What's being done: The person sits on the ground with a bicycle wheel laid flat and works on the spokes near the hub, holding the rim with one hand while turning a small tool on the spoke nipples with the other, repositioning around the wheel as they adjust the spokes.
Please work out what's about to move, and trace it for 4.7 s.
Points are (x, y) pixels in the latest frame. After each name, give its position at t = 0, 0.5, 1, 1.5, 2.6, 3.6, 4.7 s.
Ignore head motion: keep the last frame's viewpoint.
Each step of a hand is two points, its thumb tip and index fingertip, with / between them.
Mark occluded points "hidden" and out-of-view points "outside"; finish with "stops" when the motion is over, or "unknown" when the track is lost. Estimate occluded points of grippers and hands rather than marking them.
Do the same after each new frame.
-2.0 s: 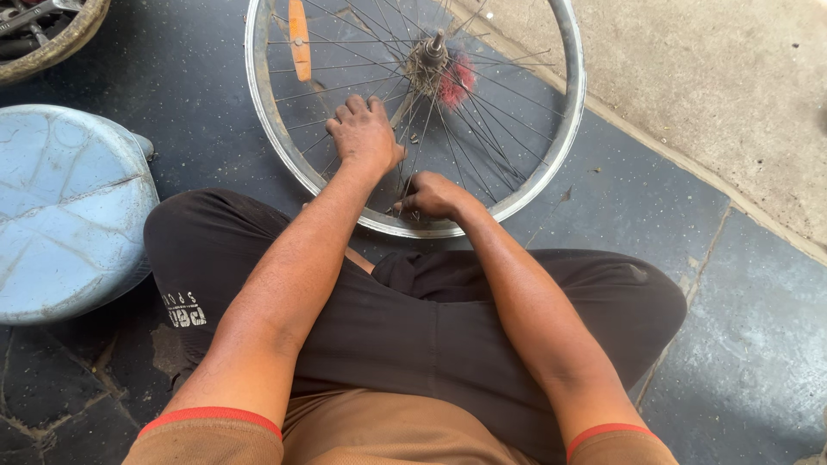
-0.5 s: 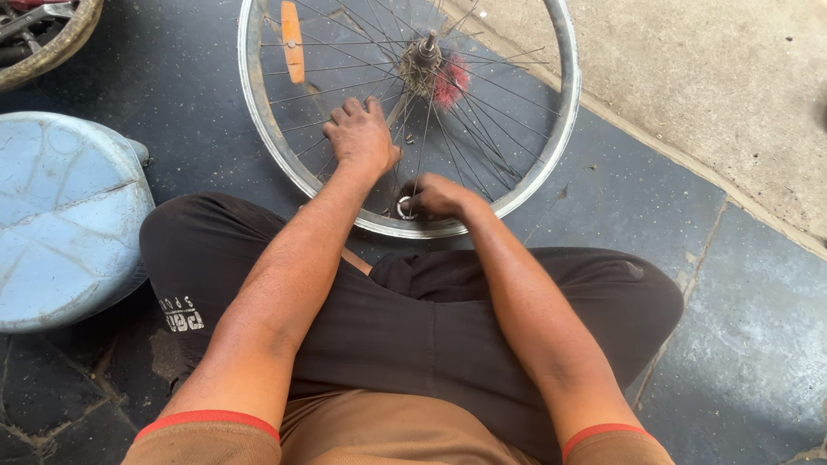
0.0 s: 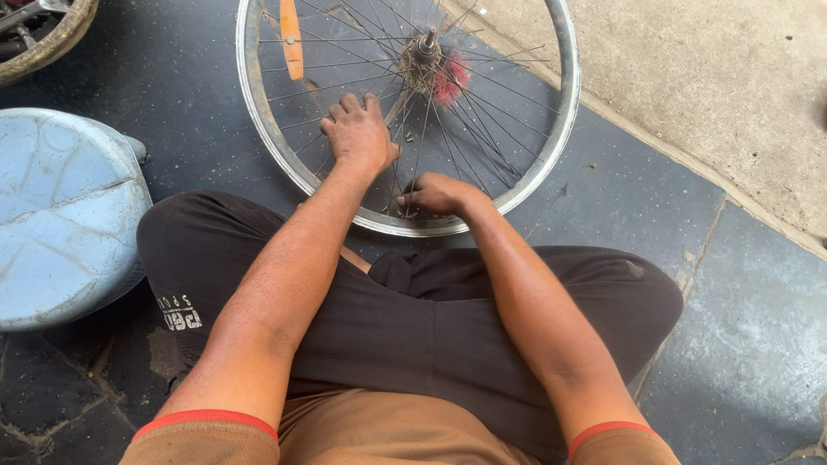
left hand: (398, 153)/(364, 95) (397, 152)/(364, 94) (398, 154)/(364, 95) (398, 153)/(364, 95) (398, 152)/(364, 94) (413, 142)/(360, 95) (400, 149)/(364, 91)
right hand: (399, 205)/(406, 205) (397, 199)/(394, 189) (399, 204)/(406, 197) (411, 203)/(396, 201) (391, 203)/(394, 188) (396, 199)/(406, 197) (398, 197)/(398, 196)

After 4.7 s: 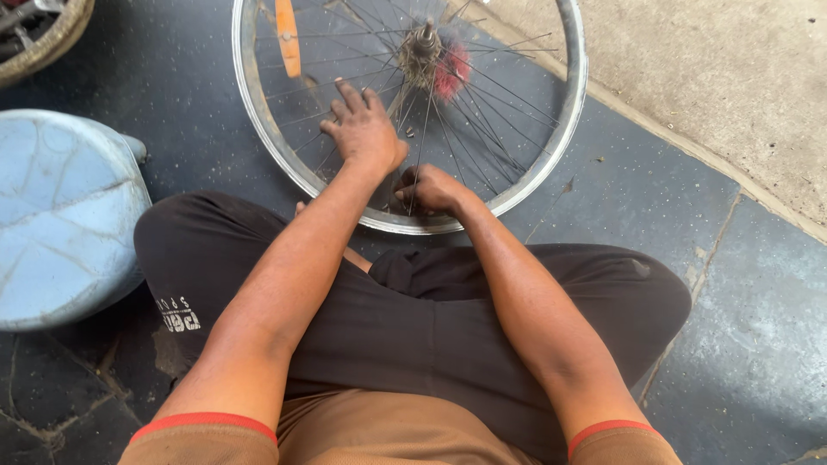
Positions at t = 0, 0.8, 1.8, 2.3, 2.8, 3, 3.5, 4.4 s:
right hand: (398, 195)/(399, 194) (398, 189)/(400, 200) (400, 200)/(401, 200) (401, 203)/(405, 184) (396, 202)/(390, 204) (391, 202)/(392, 203) (394, 191)/(388, 194) (383, 209)/(409, 201)

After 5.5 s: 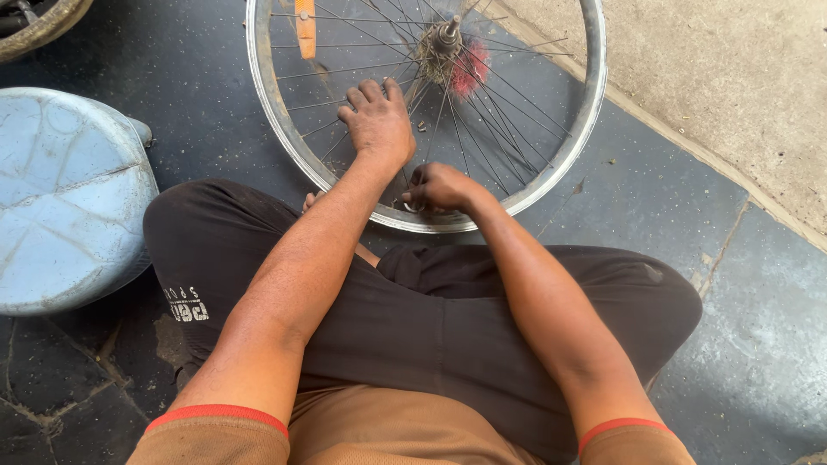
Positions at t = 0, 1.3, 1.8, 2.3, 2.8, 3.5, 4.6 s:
silver bicycle wheel: (429, 62) (427, 57) (429, 61) (427, 57) (427, 57) (424, 121) (427, 56)
left hand: (398, 131)/(382, 79) (398, 131)/(387, 72) (398, 131)/(387, 74) (405, 135)/(384, 73) (409, 138)/(383, 73) (407, 136)/(381, 102) (405, 124)/(384, 75)
right hand: (407, 197)/(413, 196) (400, 202)/(403, 200) (395, 207)/(406, 192) (433, 200)/(423, 197) (436, 205)/(424, 205) outside (488, 156)/(489, 135)

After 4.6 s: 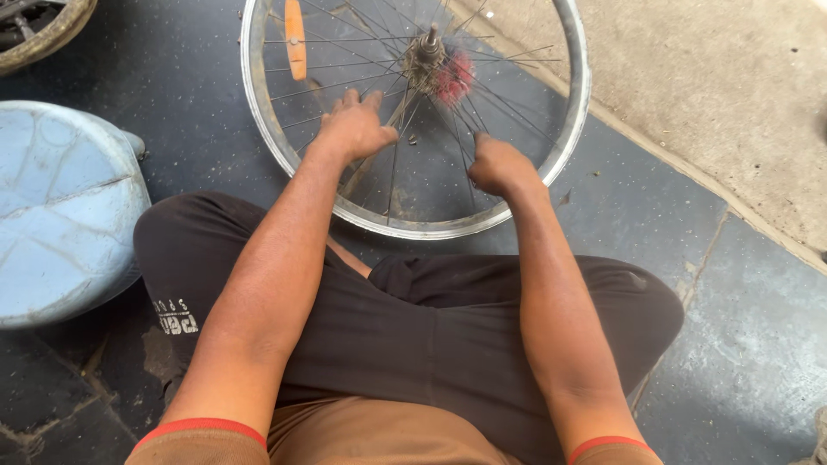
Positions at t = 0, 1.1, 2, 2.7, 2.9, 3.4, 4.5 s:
silver bicycle wheel: (417, 74) (422, 67) (419, 73) (419, 75) (418, 74) (421, 86) (426, 107)
small round spoke wrench: hidden (408, 195) hidden (543, 132) (538, 126) (540, 139) (555, 190)
left hand: (396, 139)/(375, 92) (401, 122)/(369, 92) (401, 126)/(369, 96) (397, 106)/(366, 79) (432, 82)/(410, 39) outside unknown
right hand: (477, 170)/(478, 150) (401, 187)/(394, 171) (495, 150)/(498, 148) (548, 117)/(544, 113) (547, 112)/(543, 107) (550, 131)/(543, 119) (561, 185)/(554, 172)

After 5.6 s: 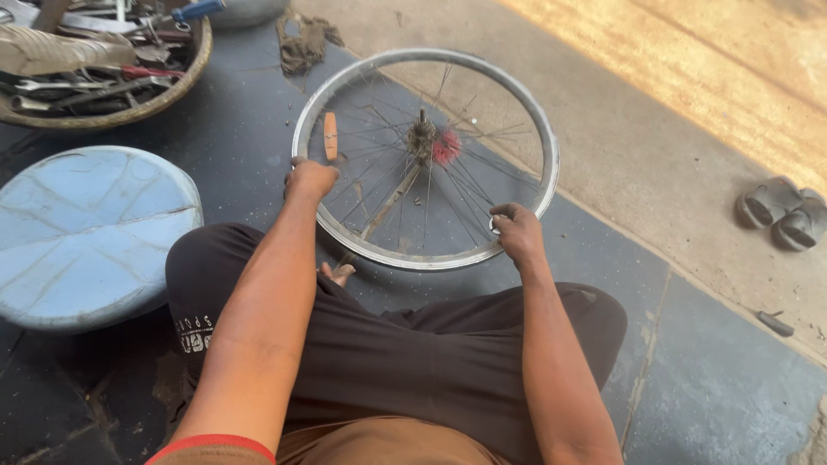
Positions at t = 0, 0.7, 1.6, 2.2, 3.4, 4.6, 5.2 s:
small round spoke wrench: (495, 225) (493, 212) (407, 229) (398, 230) hidden hidden (405, 241)
left hand: (341, 172)/(290, 157) (313, 142)/(294, 145) (328, 152)/(300, 157) (324, 155)/(296, 157) (360, 166)/(325, 133) (370, 198)/(337, 159) (370, 199)/(338, 161)
right hand: (495, 218)/(492, 212) (496, 205)/(494, 203) (411, 221)/(405, 222) (403, 226)/(394, 221) (400, 234)/(403, 223) (398, 244)/(410, 236) (403, 241)/(400, 230)

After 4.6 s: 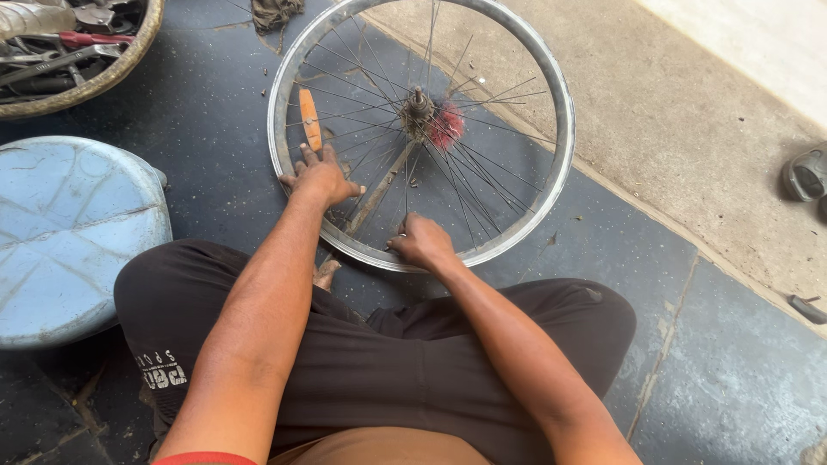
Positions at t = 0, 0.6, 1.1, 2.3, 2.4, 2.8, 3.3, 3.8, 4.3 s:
right hand: (394, 243)/(408, 232) (399, 242)/(396, 226) (399, 235)/(408, 227) (405, 241)/(396, 217) (410, 246)/(395, 220) (400, 243)/(394, 224) (404, 230)/(412, 216) (407, 239)/(413, 230) (403, 250)/(408, 243)

